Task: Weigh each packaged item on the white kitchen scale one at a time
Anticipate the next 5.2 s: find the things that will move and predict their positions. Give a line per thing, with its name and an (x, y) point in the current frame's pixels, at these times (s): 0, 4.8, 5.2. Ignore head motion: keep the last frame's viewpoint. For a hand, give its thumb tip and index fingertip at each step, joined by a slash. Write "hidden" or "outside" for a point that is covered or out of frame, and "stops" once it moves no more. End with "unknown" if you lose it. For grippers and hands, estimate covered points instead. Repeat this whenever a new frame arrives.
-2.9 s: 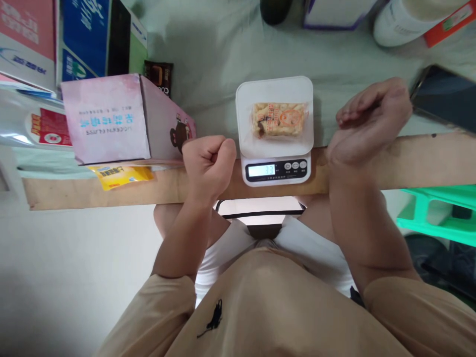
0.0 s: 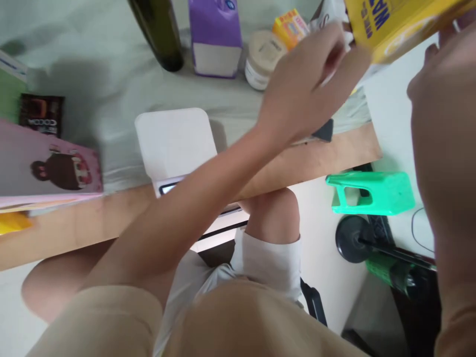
yellow COME ON WATER box: (402, 24) hidden (43, 74)

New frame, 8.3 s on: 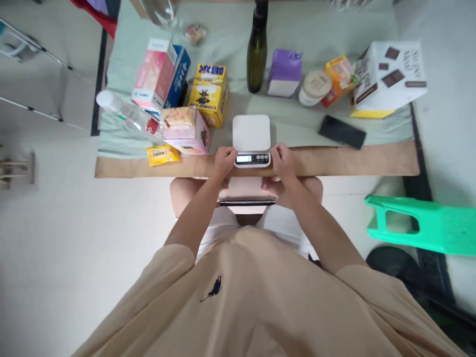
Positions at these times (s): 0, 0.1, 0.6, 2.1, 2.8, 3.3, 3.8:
purple tissue pack: (285, 72) (285, 72) (285, 72) (282, 95) (250, 129) (253, 127) (253, 127)
left hand: (239, 149)/(230, 159) (239, 145)/(235, 154) (235, 152)/(225, 158) (275, 91)/(276, 92) (236, 139)/(234, 127) (219, 157)/(220, 166) (231, 170)/(226, 177)
right hand: (272, 146)/(274, 154) (271, 147)/(274, 155) (271, 147)/(272, 154) (283, 107)/(290, 101) (253, 148)/(261, 129) (284, 155)/(280, 150) (269, 167)/(270, 172)

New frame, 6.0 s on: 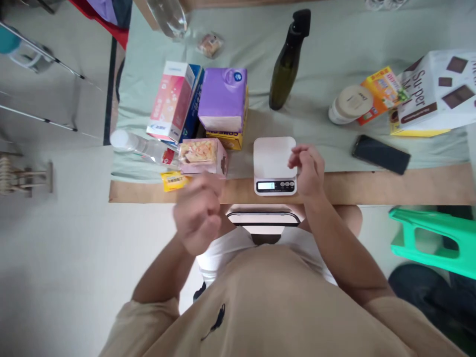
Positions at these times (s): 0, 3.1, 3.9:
dark green spray bottle: (286, 65) (276, 138) (277, 136)
left hand: (220, 198)/(206, 199) (254, 169)/(258, 152) (247, 190)/(243, 200)
right hand: (296, 147)/(288, 152) (312, 168)/(297, 152) (309, 185)/(312, 196)

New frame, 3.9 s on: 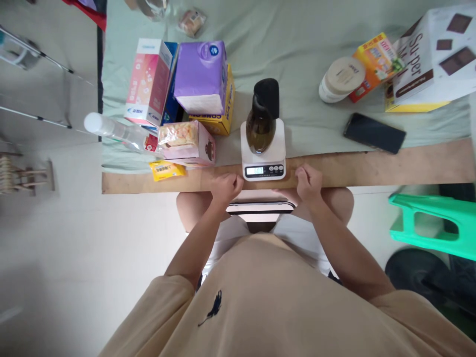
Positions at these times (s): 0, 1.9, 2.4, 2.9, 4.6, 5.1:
dark green spray bottle: (262, 119) (220, 139) (216, 142) (212, 136) stops
cream Dove jar: (341, 79) (341, 79) (341, 79) (341, 79) (284, 117) (263, 135)
right hand: (297, 169)/(300, 180) (213, 168)/(229, 132) (215, 172)/(230, 138) (214, 171)/(227, 140) (296, 129)/(298, 102) (277, 151)/(276, 131)

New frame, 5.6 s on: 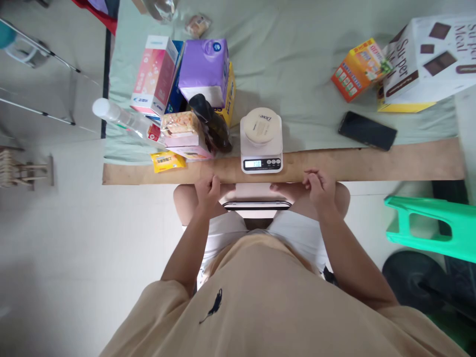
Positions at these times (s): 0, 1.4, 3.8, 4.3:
left hand: (219, 173)/(210, 190) (236, 177)/(231, 190) (238, 164)/(231, 176) (259, 159)/(249, 174)
right hand: (309, 174)/(303, 173) (294, 173)/(292, 174) (297, 61)/(284, 71) (315, 160)/(316, 158)

